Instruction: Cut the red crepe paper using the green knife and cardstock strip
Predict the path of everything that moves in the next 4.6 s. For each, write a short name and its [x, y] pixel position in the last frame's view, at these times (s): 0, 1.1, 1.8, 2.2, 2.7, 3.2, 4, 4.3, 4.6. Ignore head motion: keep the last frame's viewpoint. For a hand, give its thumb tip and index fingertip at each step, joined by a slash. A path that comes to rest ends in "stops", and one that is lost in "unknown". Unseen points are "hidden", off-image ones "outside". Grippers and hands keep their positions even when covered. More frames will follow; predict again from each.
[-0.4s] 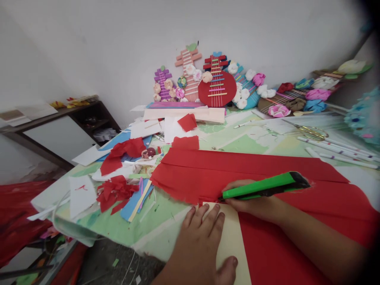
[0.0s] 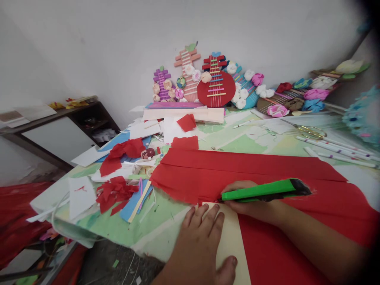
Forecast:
green utility knife: [265, 190] [270, 195] [271, 189] [270, 191] [273, 190] [273, 191] [275, 189] stops
right hand: [226, 201]/[224, 204] [228, 203]/[225, 205] [229, 200]/[227, 202] [231, 201]/[227, 203] [232, 200]/[231, 204] [232, 203]/[229, 205] [234, 201]/[232, 205] [234, 200]/[232, 204] [233, 201]/[231, 203]

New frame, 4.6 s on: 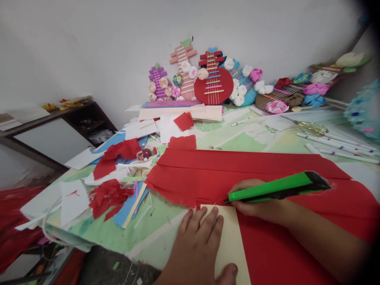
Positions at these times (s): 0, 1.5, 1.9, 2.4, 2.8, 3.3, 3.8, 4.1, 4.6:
green utility knife: [277, 187] [280, 191] [281, 189] [281, 187] [282, 189] [280, 191] [283, 188] [282, 186] [285, 191]
right hand: [232, 202]/[230, 204] [235, 205]/[232, 204] [235, 204]/[233, 203] [236, 203]/[234, 203] [237, 204]/[234, 204] [237, 206]/[233, 206] [240, 204]/[237, 206] stops

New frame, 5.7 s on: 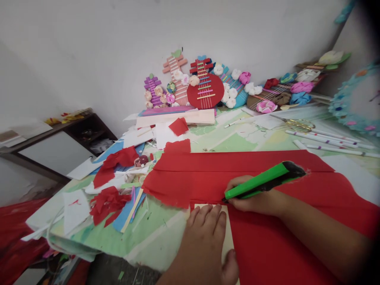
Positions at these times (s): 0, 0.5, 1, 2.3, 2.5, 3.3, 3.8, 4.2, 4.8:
green utility knife: [263, 181] [265, 185] [265, 174] [231, 206] [227, 206] [225, 203] [234, 188] [222, 175] [221, 176]
cream cardstock strip: [216, 245] [216, 245] [216, 245] [214, 252] [211, 251] [210, 250] [211, 251] [207, 254] [204, 254]
left hand: [229, 250]/[227, 215] [229, 247]/[228, 214] [231, 248]/[227, 215] [230, 266]/[217, 223] [228, 266]/[216, 224] [229, 266]/[214, 227] [226, 264]/[214, 228] [215, 254]/[211, 234] [194, 217]/[194, 206]
right hand: [230, 200]/[228, 202] [232, 202]/[228, 203] [231, 193]/[223, 184] [207, 188]/[201, 178] [207, 195]/[200, 179] [207, 191]/[200, 176] [216, 170]/[204, 162] [221, 163]/[211, 158] [220, 164]/[211, 162]

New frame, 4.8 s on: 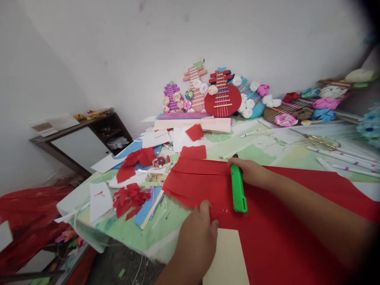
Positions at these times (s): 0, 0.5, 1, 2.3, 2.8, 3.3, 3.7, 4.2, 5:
green utility knife: [238, 185] [241, 186] [240, 187] [243, 232] [248, 231] [249, 225] [256, 230] [263, 230] [261, 225]
left hand: [211, 223]/[211, 212] [211, 225]/[215, 220] [215, 223]/[222, 214] [225, 253]/[230, 238] [234, 271]/[230, 239] [234, 272]/[230, 239] [235, 273]/[229, 238] [233, 273]/[228, 235] [235, 274]/[227, 246]
right hand: [238, 173]/[229, 170] [239, 171]/[230, 169] [240, 174]/[230, 171] [228, 206]/[224, 209] [227, 207]/[226, 202] [233, 203]/[228, 197] [247, 203]/[240, 205] [244, 206]/[239, 199] [242, 203]/[238, 195]

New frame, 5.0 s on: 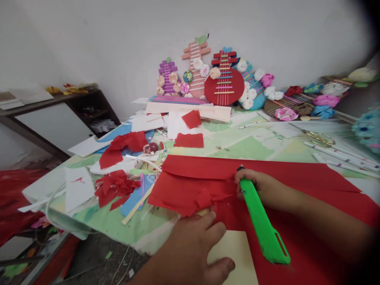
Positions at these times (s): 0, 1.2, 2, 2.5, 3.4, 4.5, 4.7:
green utility knife: [260, 218] [351, 211] [267, 175] [270, 177] [285, 194] [289, 181] [289, 182]
cream cardstock strip: [232, 259] [232, 259] [232, 259] [232, 259] [230, 275] [210, 275] [207, 267]
large red crepe paper sheet: [268, 213] [271, 224] stops
left hand: [231, 267]/[223, 238] [221, 248]/[225, 228] [207, 237]/[219, 238] [206, 232]/[212, 233] [246, 271]/[240, 236] outside/[228, 284] outside
right hand: [241, 195]/[238, 187] [276, 194]/[266, 180] [238, 170]/[224, 166] [240, 170]/[229, 172] [244, 193]/[232, 185] [260, 178]/[246, 180] [258, 178]/[243, 180]

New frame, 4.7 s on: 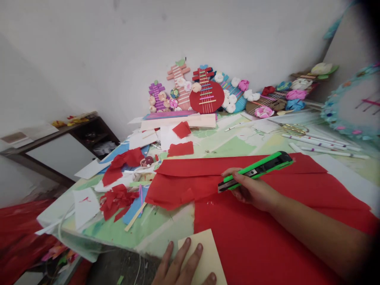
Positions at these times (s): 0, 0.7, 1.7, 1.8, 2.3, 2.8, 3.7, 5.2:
green utility knife: [256, 171] [303, 242] [282, 243] [281, 243] [278, 243] [278, 240] [329, 209] [276, 199]
cream cardstock strip: [202, 260] [216, 254] [222, 254] [225, 255] [221, 247] [220, 251] [219, 247] [216, 245]
left hand: [196, 278]/[213, 274] [215, 265]/[228, 258] outside/[226, 244] [237, 274]/[230, 228] [233, 272]/[225, 225] [214, 238]/[218, 217] [218, 212]/[225, 213] [224, 217]/[225, 220]
right hand: [231, 172]/[224, 176] [262, 221]/[252, 208] unknown

